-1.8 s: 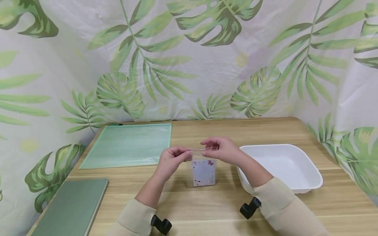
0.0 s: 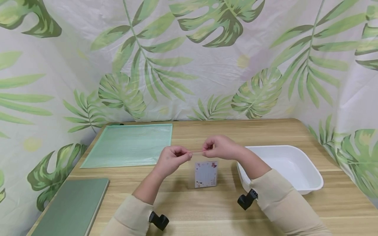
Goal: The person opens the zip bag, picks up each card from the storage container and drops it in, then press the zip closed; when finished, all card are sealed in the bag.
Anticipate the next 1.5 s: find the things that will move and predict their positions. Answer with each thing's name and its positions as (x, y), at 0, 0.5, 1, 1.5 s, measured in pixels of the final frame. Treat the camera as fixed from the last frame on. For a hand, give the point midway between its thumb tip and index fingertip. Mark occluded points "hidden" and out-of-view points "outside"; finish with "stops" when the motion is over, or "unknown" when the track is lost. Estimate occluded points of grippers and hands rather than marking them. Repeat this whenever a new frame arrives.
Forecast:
left hand: (184, 155) (183, 155) (184, 155) (177, 148)
right hand: (197, 154) (207, 153) (211, 152) (200, 146)

